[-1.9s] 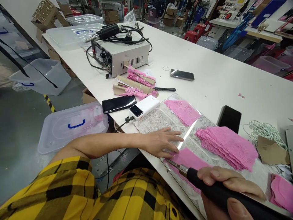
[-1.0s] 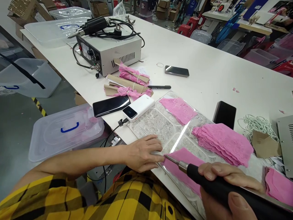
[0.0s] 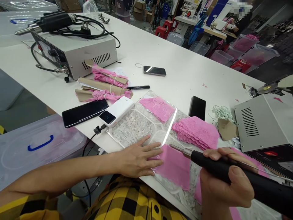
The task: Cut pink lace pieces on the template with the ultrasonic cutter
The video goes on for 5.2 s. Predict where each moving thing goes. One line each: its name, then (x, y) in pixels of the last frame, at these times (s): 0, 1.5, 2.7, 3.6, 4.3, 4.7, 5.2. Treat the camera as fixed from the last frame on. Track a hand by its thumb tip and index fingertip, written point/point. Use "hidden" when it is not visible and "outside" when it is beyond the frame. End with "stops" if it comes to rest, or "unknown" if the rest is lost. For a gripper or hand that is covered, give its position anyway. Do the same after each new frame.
black handheld ultrasonic cutter: (240, 177) outside (242, 176) outside outside outside outside
left hand: (155, 176)/(163, 162) (152, 171)/(164, 160) (153, 174)/(162, 161) (151, 169)/(165, 160) stops
right hand: (229, 170)/(228, 159) outside/(281, 203) (222, 160)/(223, 155) (267, 190)/(267, 181) outside/(283, 204) (274, 210)/(273, 200) outside/(283, 217)

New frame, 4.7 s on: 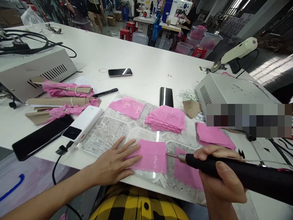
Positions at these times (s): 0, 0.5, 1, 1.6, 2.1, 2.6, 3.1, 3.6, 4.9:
black handheld ultrasonic cutter: (237, 172) (238, 184) (233, 185) (216, 162) (210, 158) (198, 154) (195, 153) (178, 156) (171, 160)
left hand: (132, 169)/(142, 156) (132, 169)/(142, 157) (132, 170)/(142, 157) (132, 173)/(142, 158) (132, 174)/(141, 158) (133, 176)/(141, 159) (133, 177)/(141, 160) (122, 183)/(129, 166) (120, 190)/(128, 173)
right hand: (218, 165)/(215, 158) (227, 179)/(222, 169) (223, 180)/(220, 172) (202, 154)/(201, 146) (196, 150)/(195, 145) (183, 146)/(183, 140) (183, 146)/(184, 141) (170, 151)/(169, 144) (163, 153)/(162, 149)

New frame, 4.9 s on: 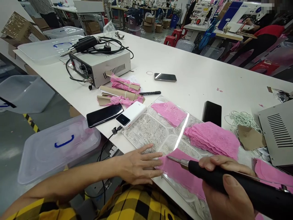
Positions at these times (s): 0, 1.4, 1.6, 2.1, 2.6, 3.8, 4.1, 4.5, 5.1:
black handheld ultrasonic cutter: (238, 188) outside outside outside hidden outside outside outside outside
left hand: (152, 184)/(161, 173) (170, 178)/(181, 178) (202, 190)/(212, 191) (226, 209)/(232, 198) (227, 205)/(233, 197) (231, 214)/(233, 197) (229, 214)/(233, 197) (224, 219)/(228, 209) outside/(229, 212)
right hand: (225, 174)/(225, 170) outside outside outside outside outside outside outside outside

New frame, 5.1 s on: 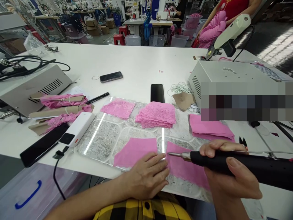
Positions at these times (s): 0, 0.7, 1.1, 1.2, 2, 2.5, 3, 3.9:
black handheld ultrasonic cutter: (242, 166) (245, 175) (249, 183) (261, 184) (262, 173) outside (289, 185) outside
left hand: (168, 182)/(171, 171) (165, 183)/(170, 176) (167, 184)/(171, 177) (168, 180)/(171, 174) (171, 167)/(175, 152) (172, 166)/(174, 153) (170, 166)/(174, 153) (169, 164)/(174, 152)
right hand: (228, 160)/(222, 151) (233, 166)/(226, 157) (238, 176)/(231, 165) (249, 176)/(243, 165) (243, 164)/(243, 155) (275, 176)/(271, 165) (261, 169)/(260, 162) (281, 175)/(281, 168)

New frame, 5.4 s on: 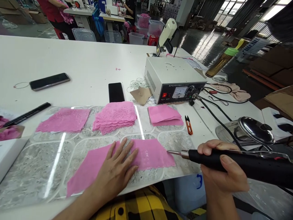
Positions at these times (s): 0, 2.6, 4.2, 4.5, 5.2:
black handheld ultrasonic cutter: (240, 164) (184, 190) stops
pink lace fabric piece: (149, 153) (99, 165) (91, 165) (89, 167) (84, 167)
left hand: (134, 163)/(139, 149) (78, 155)/(76, 157) (61, 177)/(63, 179) (61, 176)/(61, 179) (55, 172)/(58, 172)

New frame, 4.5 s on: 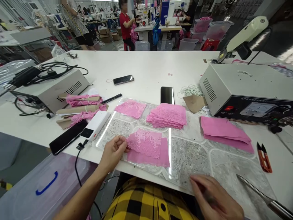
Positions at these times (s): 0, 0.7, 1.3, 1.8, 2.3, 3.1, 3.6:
pink lace fabric piece: (147, 158) (147, 158) (147, 158) (148, 163) (144, 150) (129, 113) (124, 109)
pink lace fabric piece: (146, 144) (146, 143) (147, 149) (148, 156) (144, 147) (129, 111) (124, 108)
left hand: (130, 142)/(127, 144) (132, 137)/(129, 138) (131, 151)/(130, 153) (127, 162)/(131, 156) (124, 135)/(127, 138) (115, 110)/(119, 112) (149, 115)/(151, 114)
right hand: (187, 180)/(185, 178) (158, 155)/(157, 158) (170, 157)/(164, 158) (168, 169)/(164, 167) (158, 141)/(162, 144) (137, 117)/(137, 121) (173, 118)/(173, 116)

